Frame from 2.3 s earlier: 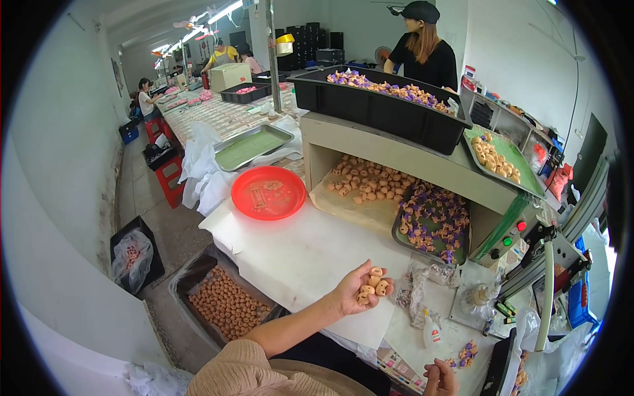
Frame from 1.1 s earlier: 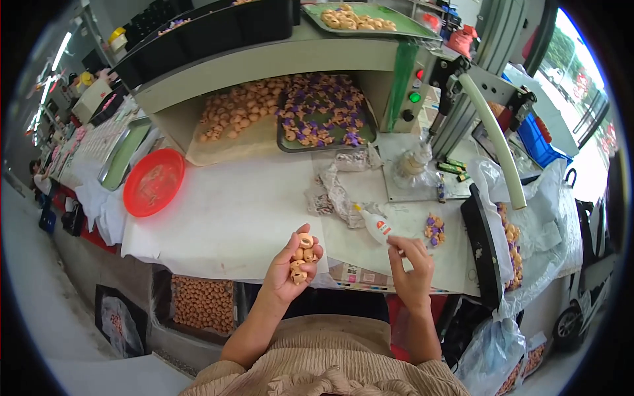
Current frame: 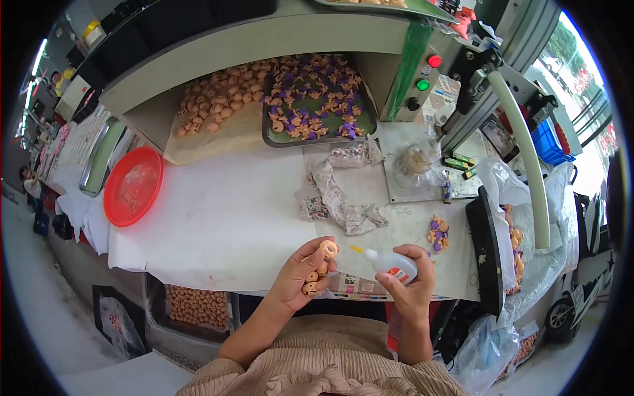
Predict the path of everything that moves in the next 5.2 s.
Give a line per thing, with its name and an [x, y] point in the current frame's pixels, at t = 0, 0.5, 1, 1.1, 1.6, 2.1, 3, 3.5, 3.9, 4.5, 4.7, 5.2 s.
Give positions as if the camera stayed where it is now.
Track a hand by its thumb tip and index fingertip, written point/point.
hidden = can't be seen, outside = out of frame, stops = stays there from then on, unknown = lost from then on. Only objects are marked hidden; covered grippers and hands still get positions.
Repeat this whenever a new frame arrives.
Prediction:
white glue bottle with yellow tip: [392, 265] [380, 266] [384, 267] [385, 269] [386, 272] [387, 272] [372, 235] [378, 231] stops
handful of beige doll heads: [319, 268] [315, 264] [316, 265] [317, 264] [318, 265] [318, 265] [322, 267] [332, 268] [319, 287] [341, 280] stops
small purple doll body: hidden hidden hidden hidden hidden hidden [444, 223] [451, 225] [458, 230] [382, 273] [379, 275] [379, 281]
left hand: [319, 250]/[331, 239] [316, 250]/[328, 237] [317, 250]/[329, 239] [319, 252]/[329, 239] [323, 256]/[330, 238] [325, 257]/[331, 239] [315, 251]/[331, 239] [326, 250]/[340, 240] [314, 264]/[333, 253] [345, 267]/[361, 259] [351, 272]/[361, 265] [362, 280]/[362, 275]
right hand: [376, 274]/[395, 253] [357, 272]/[378, 253] [362, 273]/[384, 256] [363, 274]/[385, 258] [365, 275]/[386, 259] [368, 273]/[387, 259] [374, 238]/[392, 230] [448, 227]/[454, 220] [451, 235]/[453, 225] [378, 282]/[378, 265] [377, 289]/[377, 275] [385, 290]/[382, 280]

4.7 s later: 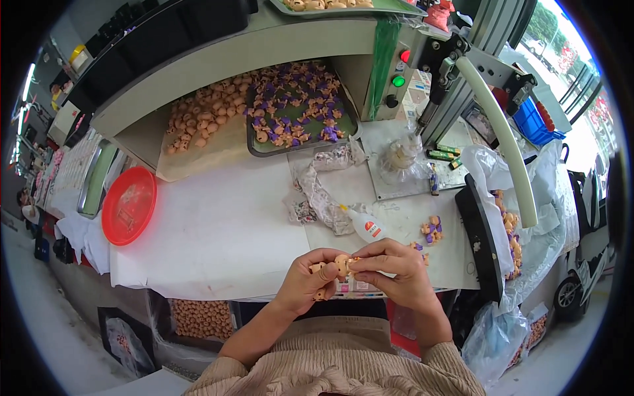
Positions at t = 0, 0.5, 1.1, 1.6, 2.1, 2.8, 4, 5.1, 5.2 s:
handful of beige doll heads: [325, 275] [326, 275] [328, 278] [323, 276] [326, 276] [332, 251] [408, 161] [353, 191] [347, 192]
long cream press lever: [504, 136] [504, 136] [504, 136] [504, 136] outside [446, 11] [446, 11] [513, 148] [511, 146]
small doll with purple body: hidden hidden hidden hidden [427, 154] [495, 185] hidden hidden hidden
small purple doll body: [358, 264] [360, 271] [366, 280] [354, 259] [357, 244] [399, 217] [462, 166] stops
left hand: [331, 264]/[344, 259] [344, 271]/[345, 268] [352, 278]/[350, 274] [335, 261]/[341, 259] [332, 248]/[346, 247] [341, 224]/[350, 216] [426, 168]/[418, 157] [357, 156]/[364, 164] [347, 158]/[357, 165]
right hand: [360, 280]/[356, 265] [368, 280]/[363, 270] [373, 282]/[367, 278] [393, 237]/[390, 217] [497, 6]/outside [485, 189]/[496, 177] [503, 171]/[512, 155] [517, 173]/[528, 146] [515, 180]/[527, 155]

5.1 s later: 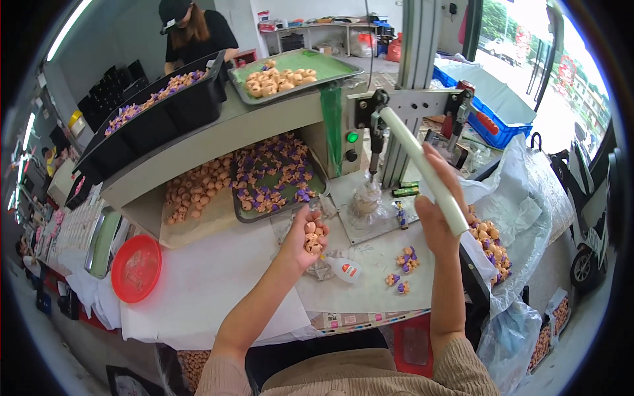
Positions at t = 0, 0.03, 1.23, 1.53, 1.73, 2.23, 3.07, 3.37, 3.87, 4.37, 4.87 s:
white glue bottle with yellow tip: [345, 269] [345, 269] [369, 276] [369, 281] [368, 282] [361, 289] [364, 289] [364, 290] [365, 291] [366, 289] [350, 270]
handful of beige doll heads: [314, 238] [310, 239] [293, 289] [294, 291] [294, 292] [299, 294] [301, 294] [301, 293] [301, 294] [302, 294] [309, 296]
left hand: [312, 210]/[320, 215] [305, 213]/[314, 217] [285, 275]/[293, 269] [288, 274]/[298, 267] [288, 276]/[301, 269] [292, 279]/[303, 276] [295, 280]/[304, 274] [298, 281]/[306, 272] [298, 284]/[306, 272] [299, 281]/[307, 273] [302, 283]/[313, 276]
right hand: [411, 191]/[419, 165] [414, 196]/[424, 172] [334, 282]/[349, 266] [335, 287]/[349, 272] [334, 288]/[347, 273] [328, 293]/[341, 278] [334, 291]/[346, 277] [332, 293]/[347, 279] [335, 293]/[347, 278] [337, 292]/[350, 277] [339, 271]/[351, 261]

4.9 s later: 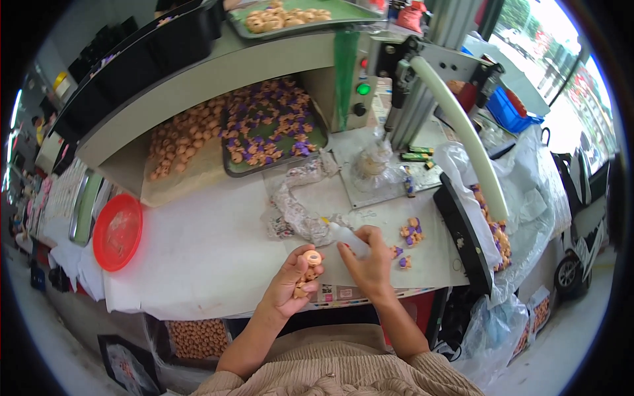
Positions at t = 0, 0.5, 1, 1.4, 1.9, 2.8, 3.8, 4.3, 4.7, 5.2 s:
handful of beige doll heads: [307, 274] [307, 274] [324, 284] [320, 285] [312, 282] [296, 269] [364, 174] hidden hidden hidden
small purple doll body: [396, 251] [401, 248] [362, 267] [347, 275] [337, 262] [306, 236] [383, 154] [393, 163] stops
left hand: [300, 259]/[313, 250] [303, 261]/[316, 247] [328, 273]/[335, 260] [335, 278]/[336, 268] [323, 269]/[326, 258] [301, 250]/[309, 238] [388, 163]/[382, 163] [398, 166]/[388, 162] [396, 164]/[390, 157] [391, 167]/[385, 157]
right hand: [343, 245]/[359, 235] [403, 253]/[405, 244] [360, 273]/[359, 259] [351, 279]/[348, 266] [355, 247]/[349, 231] [387, 178]/[379, 164] [499, 219]/[497, 206] [464, 225]/[460, 214] [445, 227]/[441, 218] [456, 173]/[453, 159]

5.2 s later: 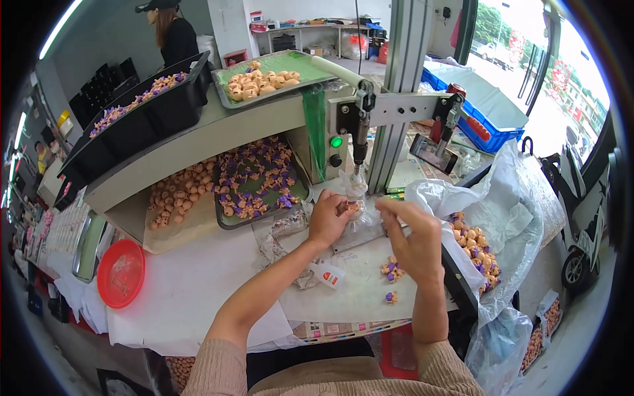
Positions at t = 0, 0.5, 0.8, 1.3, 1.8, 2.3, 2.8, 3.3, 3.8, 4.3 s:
white glue bottle with yellow tip: [329, 275] [329, 275] [329, 275] [325, 270] [351, 276] [358, 291] [353, 295] [347, 296] [352, 299] [348, 301]
handful of beige doll heads: hidden hidden hidden [265, 261] [267, 295] [275, 305] [278, 304] stops
long cream press lever: [335, 69] [363, 21] [415, 163] [408, 168] stops
small purple doll body: [352, 206] [340, 207] [338, 203] hidden hidden hidden hidden hidden hidden hidden
left hand: [352, 212]/[345, 205] [343, 212]/[335, 205] [328, 216]/[325, 206] [263, 247]/[268, 239] [259, 280]/[271, 271] [275, 294]/[283, 284] [279, 294]/[287, 283] [282, 295]/[289, 283] stops
right hand: [390, 213]/[385, 202] [340, 60]/[357, 41] [397, 168]/[385, 150] [313, 278]/[317, 255] [320, 286]/[330, 271] [317, 302]/[332, 290] [313, 304]/[329, 291] [311, 303]/[324, 290] [316, 306]/[331, 293] [314, 306]/[329, 294]

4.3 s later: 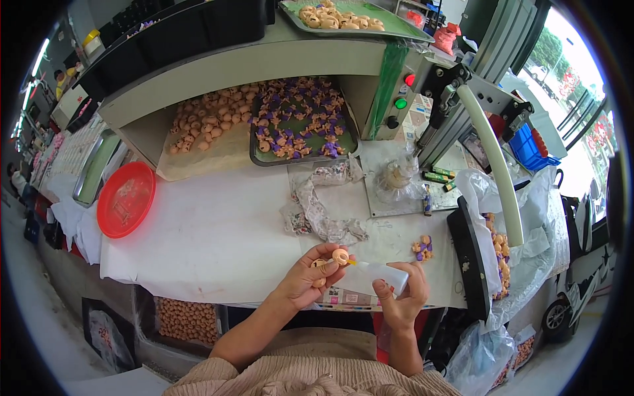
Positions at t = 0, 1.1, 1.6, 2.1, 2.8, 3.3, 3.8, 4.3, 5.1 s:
white glue bottle with yellow tip: [385, 277] hidden [384, 256] [365, 241] stops
handful of beige doll heads: [326, 268] [329, 269] [331, 270] [336, 273] [343, 282] [332, 282] [328, 281] [326, 280] [321, 257]
long cream press lever: [498, 160] [498, 160] [498, 160] [498, 160] [498, 160] [498, 160] [498, 160] [528, 94] [436, 35]
small purple doll body: [406, 172] [406, 172] [406, 172] [406, 172] [406, 172] [406, 172] [406, 172] [406, 172] [429, 183]
small purple doll body: hidden [423, 252] [423, 252] [407, 260] [379, 272] [365, 279] [362, 284] [353, 265] [345, 225]
left hand: [336, 263]/[337, 248] [337, 264]/[340, 247] [337, 262]/[342, 247] [336, 265]/[343, 249] [349, 273]/[358, 262] [347, 278]/[353, 271] [347, 285]/[349, 277] [340, 272]/[345, 262] [341, 237]/[350, 228]

